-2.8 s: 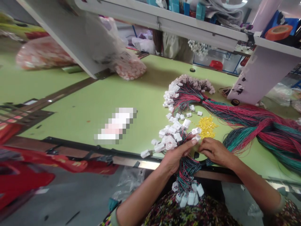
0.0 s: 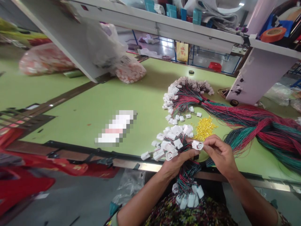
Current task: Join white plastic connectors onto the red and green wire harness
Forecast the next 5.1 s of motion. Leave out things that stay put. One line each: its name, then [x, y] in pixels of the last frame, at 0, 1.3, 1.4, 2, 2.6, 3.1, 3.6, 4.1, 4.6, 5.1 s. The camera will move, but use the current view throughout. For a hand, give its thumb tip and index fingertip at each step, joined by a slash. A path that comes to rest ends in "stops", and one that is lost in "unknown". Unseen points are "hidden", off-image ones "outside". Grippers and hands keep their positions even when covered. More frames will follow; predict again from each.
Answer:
white plastic connector: [198, 145] [210, 172] [208, 189] hidden hidden hidden hidden hidden hidden hidden
white plastic connector: hidden [213, 148] [214, 151] [210, 152] [195, 140] [197, 142] [198, 142] [201, 146] stops
left hand: [200, 150]/[196, 141] [193, 143]/[196, 139] [194, 144]/[196, 140] unknown
right hand: [204, 146]/[203, 149] [208, 177]/[207, 174] [209, 194]/[206, 192] [210, 158]/[211, 150] [215, 139]/[214, 140] [212, 142]/[208, 143] [207, 145]/[206, 146] [208, 146]/[208, 147] [208, 148]/[205, 149] [208, 150]/[205, 150]

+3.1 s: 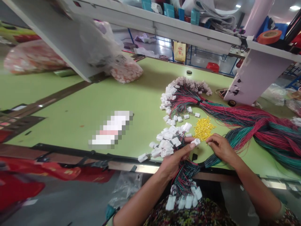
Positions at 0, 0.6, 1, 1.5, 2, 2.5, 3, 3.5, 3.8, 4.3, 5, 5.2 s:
white plastic connector: [196, 143] [196, 142] [199, 146] [199, 147] [199, 148] [199, 149] [207, 151] [202, 207] hidden hidden hidden hidden
white plastic connector: hidden hidden hidden hidden hidden hidden hidden [208, 148] [210, 148] [207, 169] [198, 144] [198, 145]
left hand: [195, 143]/[194, 141] [196, 144]/[194, 140] [199, 149]/[198, 144] [200, 151]/[197, 147] [199, 151]/[197, 148] [199, 152]/[197, 147] [200, 152]/[197, 149] [204, 151]/[200, 166] [208, 155]/[204, 161] [210, 174]/[204, 175] [199, 146]/[197, 143] [199, 146]/[197, 143]
right hand: [210, 142]/[206, 143] [205, 146]/[205, 146] [206, 146]/[207, 147] [206, 149]/[204, 149] [206, 150]/[203, 151] [204, 148]/[203, 147] [210, 155]/[209, 150] [212, 167]/[213, 156] [210, 155]/[209, 144] [210, 173]/[203, 169] [211, 141]/[208, 141] [210, 142]/[208, 144]

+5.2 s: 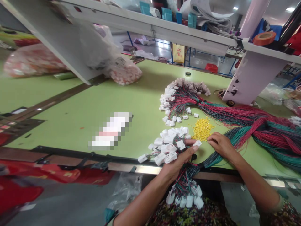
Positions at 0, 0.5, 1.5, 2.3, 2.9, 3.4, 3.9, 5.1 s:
white plastic connector: [197, 144] [198, 145] [200, 151] [200, 152] [204, 151] [203, 191] hidden hidden
white plastic connector: hidden hidden hidden hidden hidden hidden [197, 154] [196, 145]
left hand: [198, 146]/[196, 143] [198, 147]/[197, 144] [199, 155]/[200, 150] [201, 155]/[200, 150] [203, 155]/[202, 149] [199, 144]/[202, 145] [203, 153]/[200, 153] [196, 146]/[197, 144]
right hand: [209, 142]/[208, 144] [208, 144]/[207, 145] [208, 153]/[203, 152] [206, 152]/[203, 154] [207, 155]/[206, 150] [206, 197]/[207, 195] [199, 157]/[196, 149] [210, 143]/[207, 142]

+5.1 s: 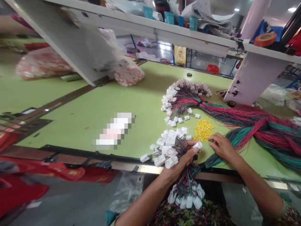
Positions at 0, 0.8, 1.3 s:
right hand: [211, 143]/[208, 143] [201, 153]/[198, 156] [207, 148]/[202, 148]

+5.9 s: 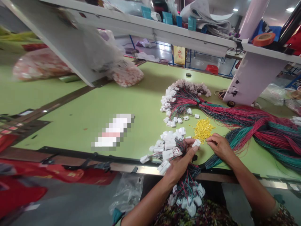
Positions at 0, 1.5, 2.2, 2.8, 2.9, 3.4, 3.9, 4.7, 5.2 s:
white plastic connector: hidden [199, 150] [199, 149] [200, 150] [200, 150] [212, 191] hidden hidden hidden
white plastic connector: hidden hidden hidden hidden hidden hidden [193, 157] [194, 144] [197, 147]
right hand: [208, 142]/[206, 144] [203, 149]/[202, 148] [205, 149]/[203, 151] [203, 149]/[204, 148] [203, 150]/[204, 149] [214, 192]/[208, 195] [194, 163]/[194, 153] [207, 145]/[204, 145] [206, 145]/[204, 146]

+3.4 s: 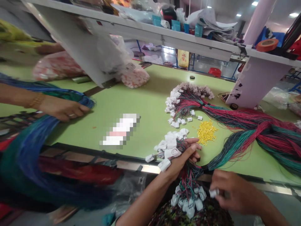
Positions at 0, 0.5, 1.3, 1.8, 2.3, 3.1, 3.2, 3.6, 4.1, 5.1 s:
white plastic connector: hidden [196, 158] [197, 145] [200, 148] [202, 151] [202, 152] [202, 152] [203, 151] [201, 148] [200, 148]
left hand: [197, 145]/[199, 142] [204, 153]/[203, 143] [198, 147]/[197, 143] [200, 151]/[200, 146] [200, 154]/[202, 149] [200, 155]/[202, 150] [200, 155]/[203, 150] [201, 154]/[204, 150] [203, 151]/[201, 146] [201, 152]/[200, 147]
right hand: [216, 194]/[210, 196] [197, 164]/[197, 154] [209, 146]/[206, 147] [208, 146]/[207, 147] [210, 152]/[208, 152] [208, 152]/[206, 151] [208, 152]/[205, 152] [209, 150]/[207, 152] [210, 147]/[208, 147] [208, 148]/[206, 148]

